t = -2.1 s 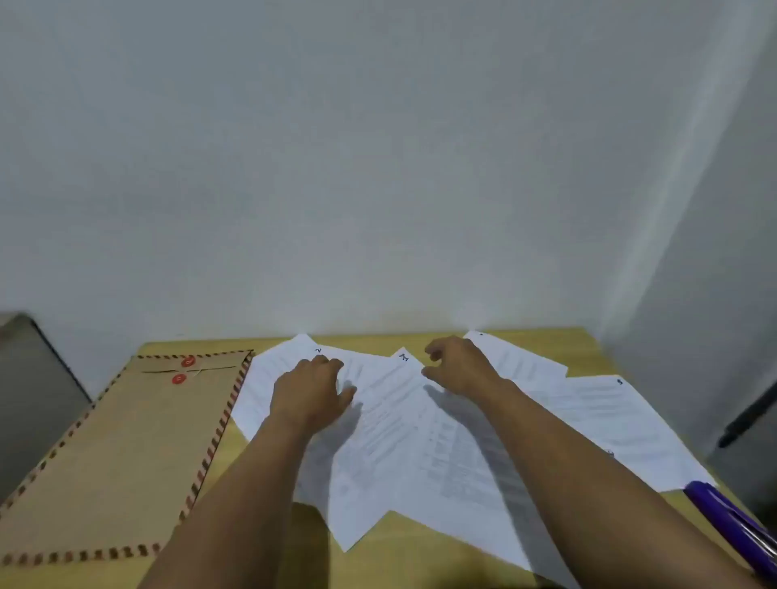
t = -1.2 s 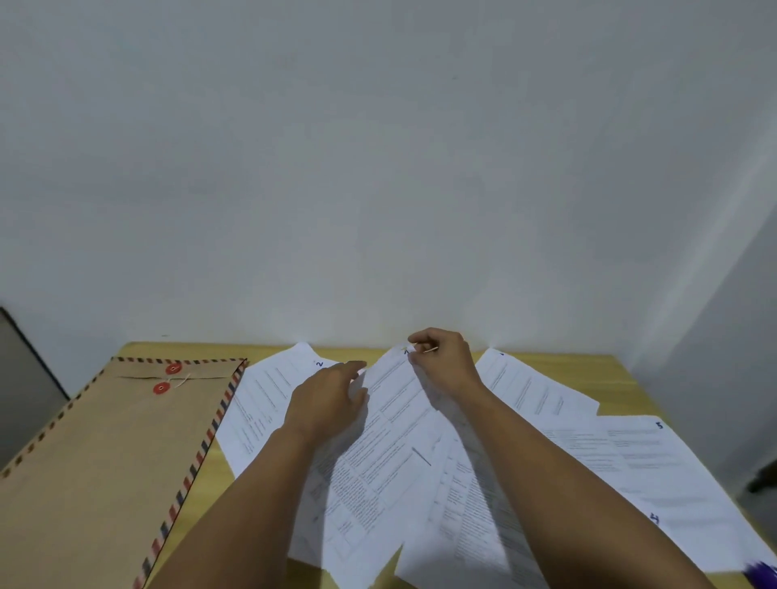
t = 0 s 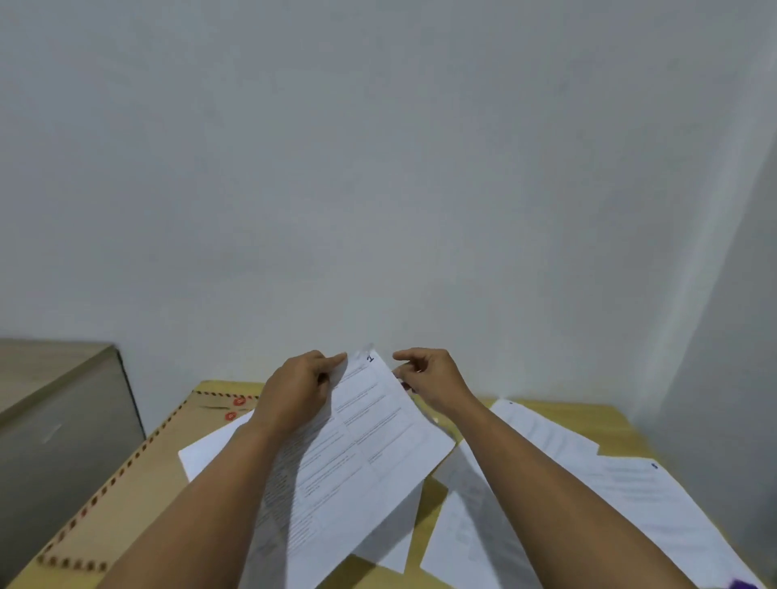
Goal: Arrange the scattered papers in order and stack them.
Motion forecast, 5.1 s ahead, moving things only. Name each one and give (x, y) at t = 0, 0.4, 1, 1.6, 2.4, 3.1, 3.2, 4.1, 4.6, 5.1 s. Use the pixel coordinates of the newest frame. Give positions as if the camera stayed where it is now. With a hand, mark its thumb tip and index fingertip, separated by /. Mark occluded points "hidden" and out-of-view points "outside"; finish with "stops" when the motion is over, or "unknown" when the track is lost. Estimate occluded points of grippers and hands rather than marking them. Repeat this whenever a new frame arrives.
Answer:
printed sheet numbered 1: (340, 474) (298, 485) (298, 479) (321, 465) (360, 470) (359, 457) (352, 459) (277, 478) (297, 484) (310, 478)
printed sheet numbered 2: (386, 532) (360, 466) (362, 454) (408, 414) hidden hidden hidden hidden hidden hidden
printed sheet numbered 3: (397, 413) (397, 413) (397, 413) (397, 413) (397, 413) (397, 413) (394, 422) (369, 492) (391, 495) (390, 485)
left hand: (322, 371)/(346, 353) (280, 417)/(303, 397) (283, 415)/(304, 395) (302, 376)/(325, 354) (332, 362)/(352, 336) (340, 350)/(355, 332) (340, 347)/(355, 330) (267, 411)/(280, 395) (287, 411)/(298, 396) (296, 410)/(308, 394)
right hand: (404, 374)/(395, 362) (381, 415)/(379, 400) (370, 421)/(375, 409) (397, 356)/(395, 355) (402, 346)/(401, 342) (402, 347)/(400, 338) (403, 347)/(397, 339) (341, 400)/(324, 393) (376, 407)/(381, 391) (375, 408)/(374, 406)

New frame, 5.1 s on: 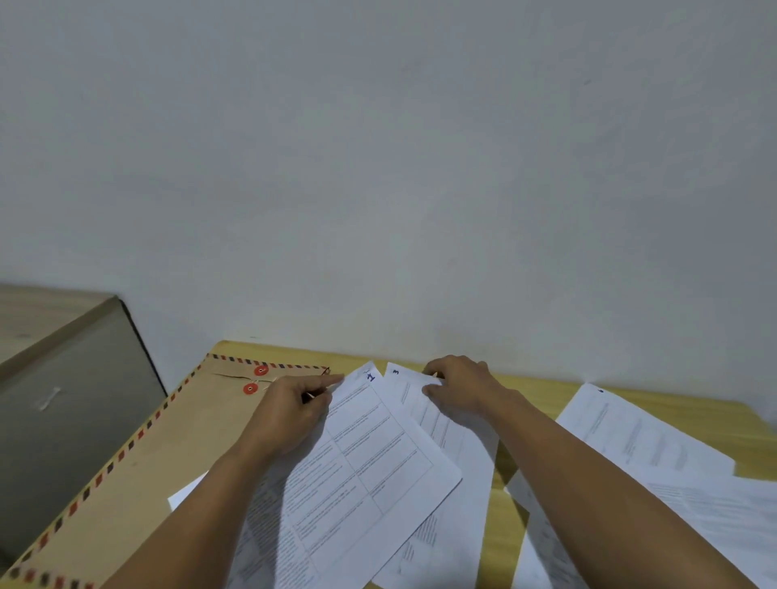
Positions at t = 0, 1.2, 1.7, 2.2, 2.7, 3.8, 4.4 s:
printed sheet numbered 1: (346, 492) (462, 527) (463, 514) (463, 531) (465, 588) (521, 568) (526, 579)
printed sheet numbered 4: (552, 559) (552, 559) (552, 559) (552, 559) (552, 559) outside outside
left hand: (327, 393)/(342, 373) (438, 360)/(460, 332) (431, 366)/(448, 329) (434, 368)/(471, 337) (459, 438)/(491, 411) (516, 433)/(570, 414) (521, 439)/(578, 418)
right hand: (426, 389)/(424, 385) (551, 382)/(539, 365) (556, 372)/(545, 356) (565, 383)/(552, 349) (559, 463)/(549, 431) outside outside

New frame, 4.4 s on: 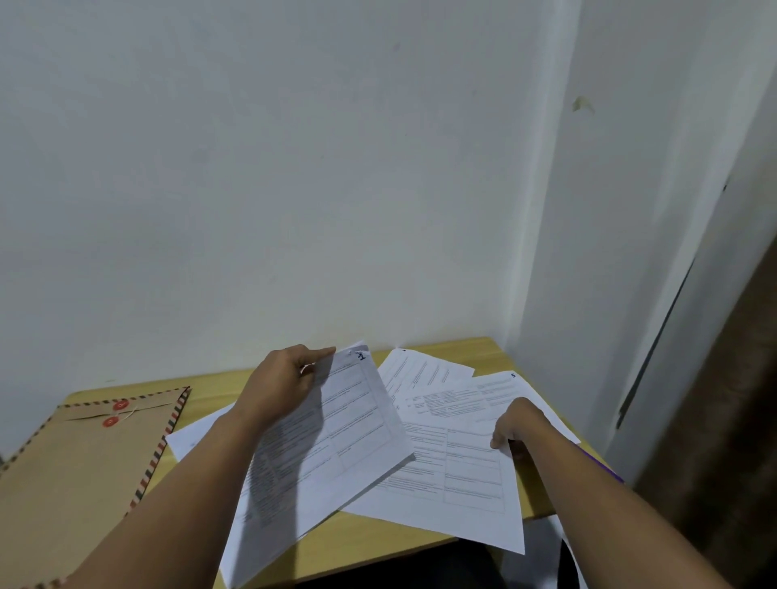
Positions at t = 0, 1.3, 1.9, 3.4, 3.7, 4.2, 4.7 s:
printed sheet numbered 1: (316, 452) (311, 434) (313, 430) (332, 463) (336, 462) (340, 456) (335, 443)
printed sheet numbered 4: (439, 474) (404, 402) hidden hidden hidden hidden hidden
printed sheet numbered 5: (474, 403) (474, 403) (474, 403) (474, 403) (465, 400) (466, 398) (448, 365)
left hand: (305, 373)/(335, 351) (295, 341)/(308, 325) (292, 345)/(308, 330) (322, 397)/(347, 376) (326, 396)/(351, 375) (329, 392)/(352, 370) (326, 380)/(352, 354)
right hand: (487, 442)/(508, 427) (349, 320)/(341, 323) (350, 335)/(344, 328) (413, 369)/(410, 365) (500, 386)/(514, 382) (493, 397)/(525, 391) (482, 339)/(482, 348)

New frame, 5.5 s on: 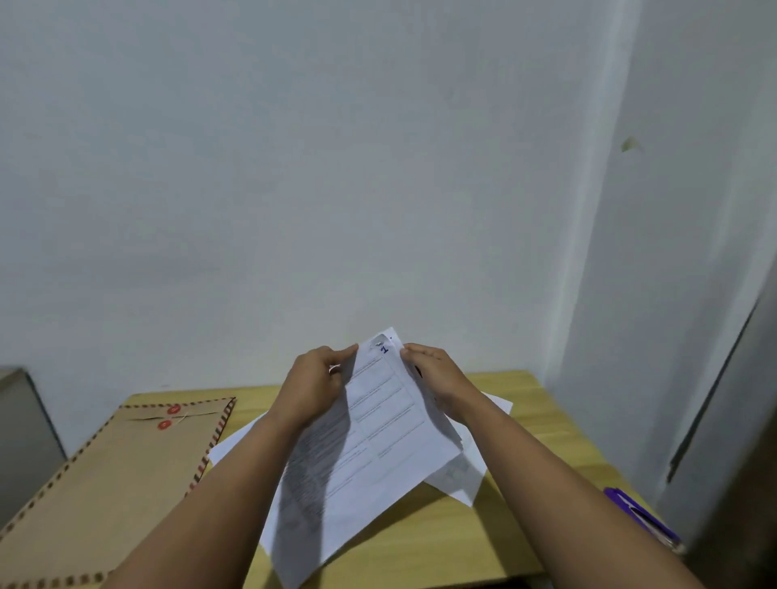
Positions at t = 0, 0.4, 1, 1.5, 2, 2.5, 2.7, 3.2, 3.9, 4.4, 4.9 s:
printed sheet numbered 1: (354, 452) (344, 456) (344, 444) (354, 478) (361, 463) (355, 462) (355, 453) (352, 426) (352, 422) (355, 418) (352, 472)
printed sheet numbered 6: (461, 461) (461, 461) (461, 461) (461, 461) (452, 449) (452, 452) (444, 435) hidden hidden hidden hidden
left hand: (339, 369)/(357, 346) (337, 361)/(348, 349) (332, 357)/(347, 339) (335, 409)/(352, 407) (344, 407)/(359, 395) (336, 403)/(358, 384) (336, 389)/(356, 367) (329, 360)/(347, 338) (330, 349)/(332, 323) (331, 352)/(347, 326) (333, 400)/(350, 400)
right hand: (403, 352)/(389, 368) (382, 365)/(370, 371) (394, 354)/(380, 353) (409, 406)/(401, 389) (440, 394)/(452, 369) (455, 398)/(462, 368) (457, 372)/(449, 363) (405, 341)/(393, 344) (390, 341)/(380, 339) (396, 339)/(391, 323) (396, 395)/(386, 382)

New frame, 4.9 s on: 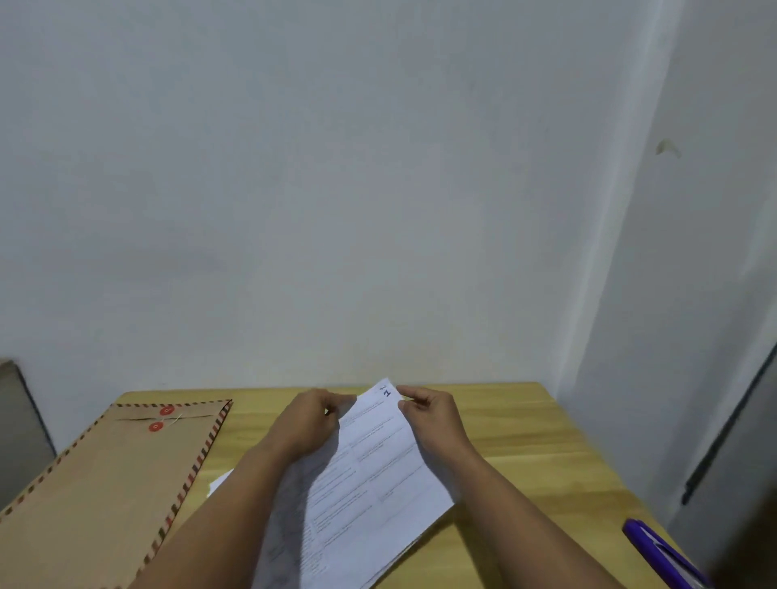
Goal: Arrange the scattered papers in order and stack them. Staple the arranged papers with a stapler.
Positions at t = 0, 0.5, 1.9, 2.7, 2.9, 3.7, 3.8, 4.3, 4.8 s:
printed sheet numbered 1: (352, 492) (363, 529) (357, 527) stops
purple stapler: (665, 556) (665, 556) (471, 448) (436, 443) (432, 446) (410, 440) stops
left hand: (334, 411)/(352, 412) (353, 458)/(369, 431) (366, 456)/(380, 440) stops
right hand: (402, 409)/(391, 394) (412, 459)/(392, 439) (472, 469)/(479, 452) (431, 462)/(428, 451) (431, 467)/(425, 455) (397, 454)/(404, 448) (399, 454)/(406, 449) (400, 453)/(404, 449) (394, 454)/(398, 443)

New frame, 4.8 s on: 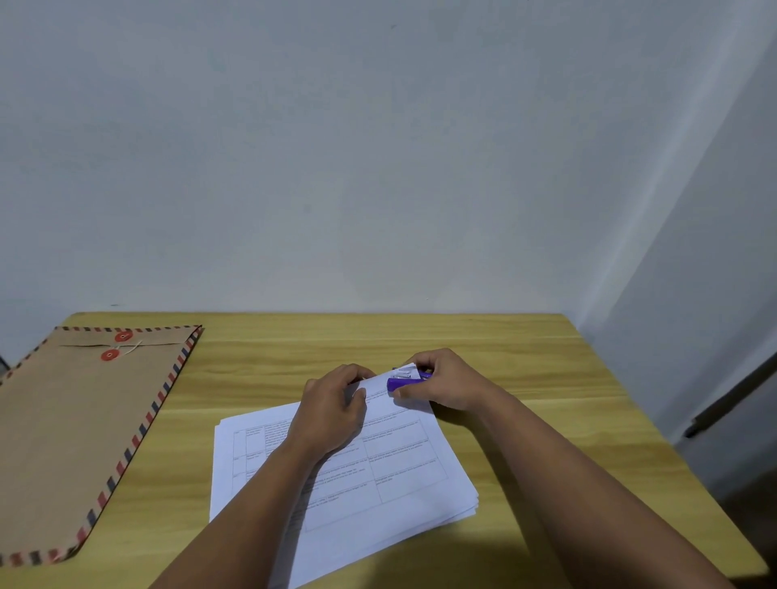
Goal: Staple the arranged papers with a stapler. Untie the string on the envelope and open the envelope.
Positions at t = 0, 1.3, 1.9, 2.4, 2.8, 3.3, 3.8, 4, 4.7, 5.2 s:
printed sheet numbered 1: (344, 475) (344, 475) (343, 475) (343, 476) (345, 474) (371, 485) (356, 460) stops
purple stapler: (410, 384) (403, 385) (405, 387) (403, 390) (509, 391) (574, 419) stops
brown string-tie envelope with striped border: (70, 431) (70, 431) (70, 431) (70, 431) (70, 431) (70, 431) (70, 431) (70, 431) (85, 441) (139, 465)
left hand: (359, 393)/(375, 379) (360, 393)/(374, 380) (360, 394)/(375, 384) (361, 394)/(375, 382) (359, 405)/(386, 381) (347, 414)/(348, 383) (300, 437)/(279, 392) (295, 406)/(278, 365) (41, 438)/(40, 406) (95, 489)/(95, 444)
right hand: (394, 397)/(398, 384) (389, 400)/(403, 390) (394, 400)/(398, 395) (392, 404)/(396, 396) (485, 406)/(512, 399) (473, 397)/(486, 373) (419, 428)/(449, 389) (416, 390)/(439, 358) (113, 448)/(139, 402) (164, 493)/(202, 471)

